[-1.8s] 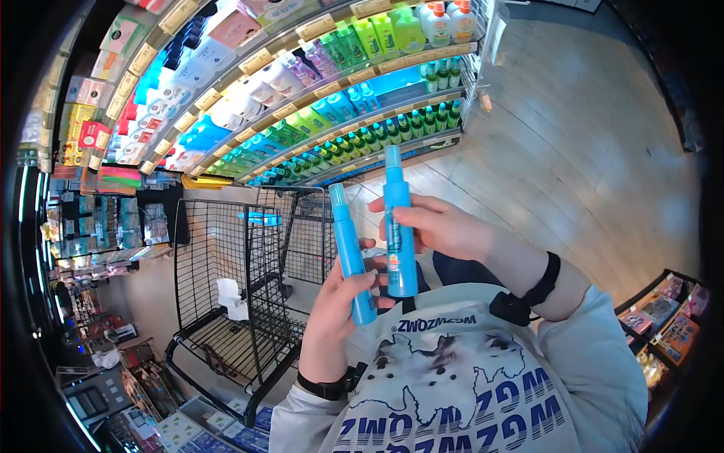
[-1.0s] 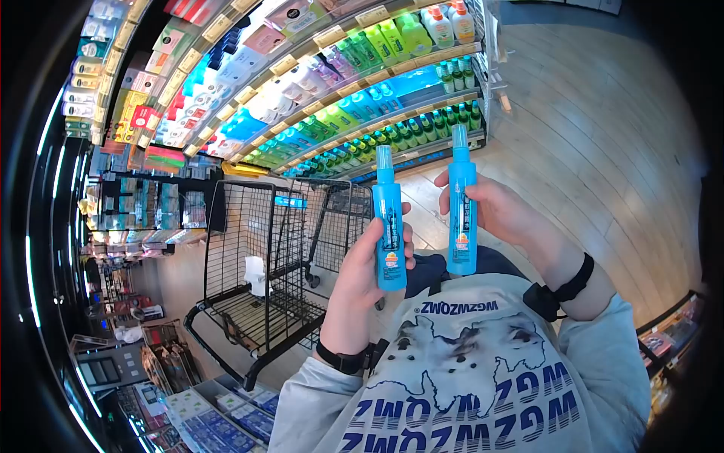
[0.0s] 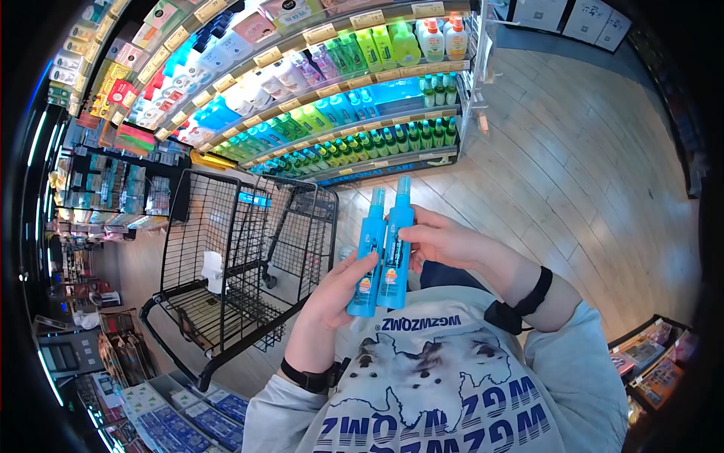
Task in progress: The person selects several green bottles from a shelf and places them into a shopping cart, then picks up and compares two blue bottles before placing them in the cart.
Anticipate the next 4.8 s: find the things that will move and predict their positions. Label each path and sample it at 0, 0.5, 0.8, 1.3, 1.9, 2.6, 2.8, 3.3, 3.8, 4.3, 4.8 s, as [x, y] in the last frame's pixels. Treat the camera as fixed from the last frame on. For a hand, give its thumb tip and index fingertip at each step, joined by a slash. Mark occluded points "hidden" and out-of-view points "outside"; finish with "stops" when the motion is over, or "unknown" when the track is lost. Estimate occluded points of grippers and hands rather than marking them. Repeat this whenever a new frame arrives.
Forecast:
blue spray bottle: [369, 258] [369, 257] [371, 251] [372, 246] [372, 250] [371, 253] [371, 253] [373, 254] [374, 254] [382, 252] [385, 238]
left hand: [369, 251]/[390, 255] [387, 267]/[395, 257] stops

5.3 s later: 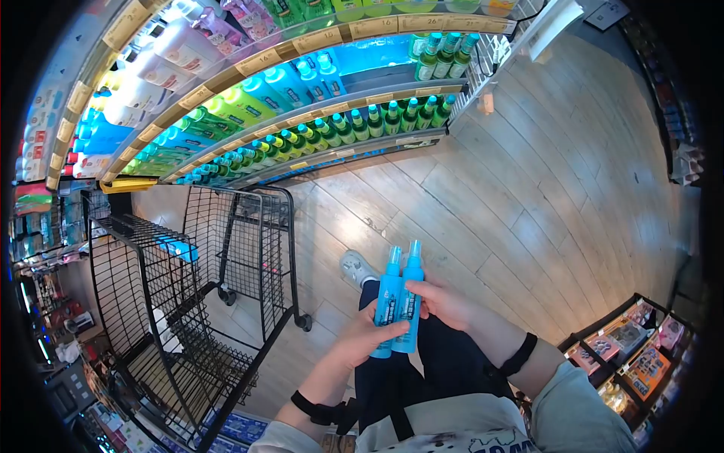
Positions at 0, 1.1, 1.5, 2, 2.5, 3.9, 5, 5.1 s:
blue spray bottle: [387, 306] [371, 287] [373, 288] [373, 292] [383, 292] [392, 277] stops
blue spray bottle: [409, 300] [391, 277] [394, 279] [394, 282] [404, 291] [409, 277] stops
left hand: [407, 324]/[406, 306] [370, 285]/[383, 276] [369, 286]/[386, 278] [367, 287]/[385, 281] [407, 316]/[398, 293] [410, 290]/[414, 279] [385, 267]/[400, 270] [385, 269]/[400, 270]
right hand: [409, 282]/[398, 281] [387, 253]/[374, 246] [390, 252]/[375, 246] [389, 253]/[375, 248] [385, 276]/[390, 263] [410, 249]/[403, 258] [399, 249]/[399, 251] [396, 253]/[398, 253]

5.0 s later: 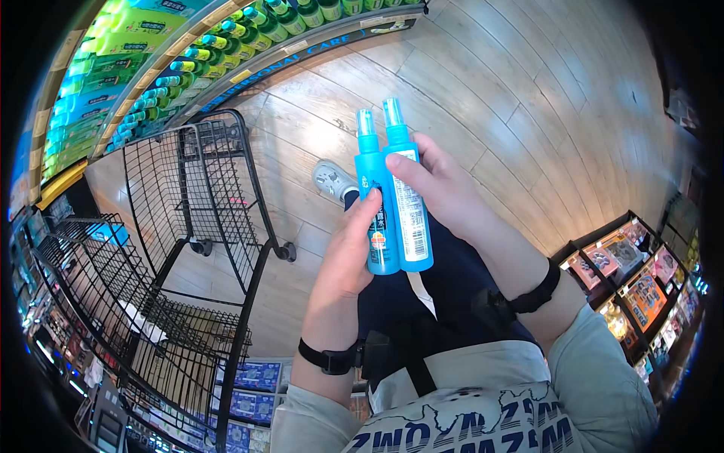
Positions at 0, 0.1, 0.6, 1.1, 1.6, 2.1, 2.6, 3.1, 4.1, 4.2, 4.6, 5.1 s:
blue spray bottle: [376, 202] [374, 203] [367, 199] [356, 189] [349, 195] [349, 205] [340, 206] [336, 200] [306, 193] [293, 194] [272, 200] [283, 193]
blue spray bottle: [407, 195] [405, 196] [397, 193] [401, 185] [404, 189] [389, 202] [377, 204] [370, 198] [341, 189] [333, 193] [312, 198] [310, 192]
left hand: [369, 187]/[393, 186] [369, 190]/[393, 186] [368, 188]/[388, 182] [354, 179]/[382, 181] [349, 189]/[360, 178] [332, 186]/[363, 189] [321, 190]/[353, 184] [319, 183]/[349, 180] [293, 174]/[322, 176] [297, 179]/[317, 179] [284, 189]/[294, 195] [284, 176]/[299, 181]
right hand: [391, 153]/[389, 157] [385, 161]/[388, 160] [377, 158]/[382, 157] [383, 140]/[382, 147] [389, 142]/[383, 146] [368, 158]/[366, 162] [357, 161]/[353, 165] [349, 156]/[348, 159] [322, 151]/[324, 155] [315, 151]/[319, 157] [296, 156]/[303, 162] [296, 154]/[300, 157]

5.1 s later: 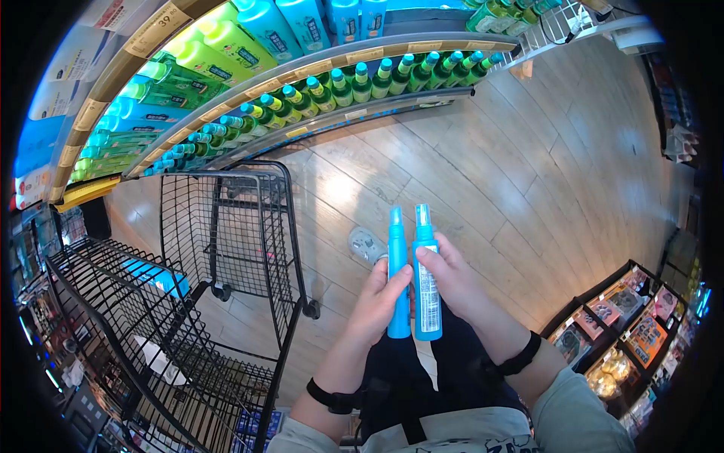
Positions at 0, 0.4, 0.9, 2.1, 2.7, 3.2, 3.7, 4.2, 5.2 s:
blue spray bottle: [398, 277] [373, 284] [326, 285] [377, 195] [381, 165] [384, 172] stops
blue spray bottle: [427, 280] [398, 279] [350, 275] [398, 172] [403, 140] [406, 148] [406, 149] [409, 148] [406, 153]
blue spray bottle: [372, 17] [372, 17] [372, 17] [372, 17] [372, 17] [373, 11] outside outside hidden
left hand: [406, 264]/[409, 267] [403, 305]/[397, 266] [361, 299]/[351, 269] [419, 187]/[393, 168] [429, 154]/[404, 137] [430, 165]/[403, 148] [430, 164]/[403, 147] [432, 162]/[407, 145] [430, 167]/[404, 150]
right hand: [419, 247]/[415, 247] [391, 258]/[391, 250] [357, 185]/[361, 183] outside outside [374, 19]/[377, 6] outside outside outside

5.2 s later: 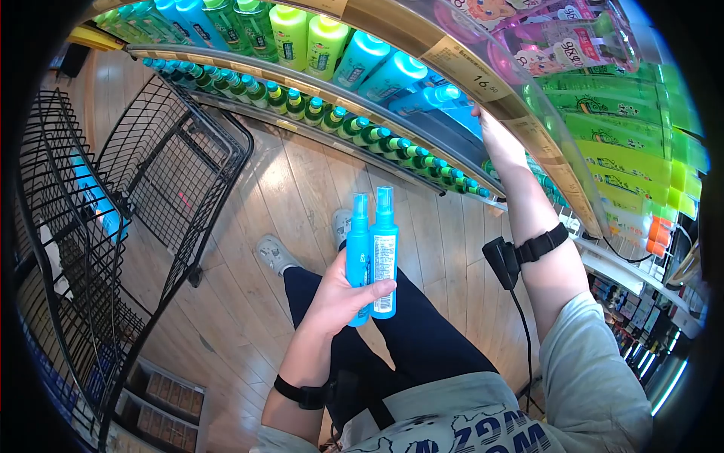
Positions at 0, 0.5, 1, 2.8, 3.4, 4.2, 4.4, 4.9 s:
blue spray bottle: [359, 264] [351, 263] hidden [358, 266] [366, 256] [385, 255] [371, 247] [373, 259]
blue spray bottle: [384, 259] [375, 258] hidden [382, 262] [392, 250] [425, 218] [454, 164] [458, 106]
right hand: [476, 98]/[475, 104] [473, 87]/[471, 101] [481, 88]/[477, 104] [443, 90]/[450, 83] [415, 184]/[415, 177] [430, 228]/[418, 210] [455, 169]/[456, 150] [462, 113]/[475, 100]

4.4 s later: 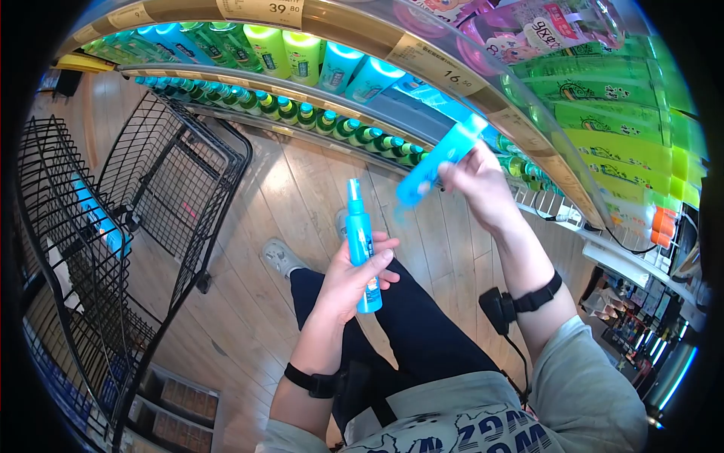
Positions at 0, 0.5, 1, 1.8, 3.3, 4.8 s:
blue spray bottle: [362, 250] [366, 262] [365, 262] [361, 285] [411, 102] hidden
blue spray bottle: [440, 162] [444, 101] [444, 99] hidden hidden hidden
left hand: [390, 254]/[384, 238] [391, 267]/[385, 247] [390, 267]/[385, 249] [379, 299]/[383, 292] [350, 281]/[352, 268] [100, 412]/[96, 412]
right hand: [440, 167]/[442, 147] [448, 109]/[462, 93] [452, 104]/[458, 98] [364, 279]/[354, 266] [412, 111]/[421, 98] [77, 370]/[59, 365]

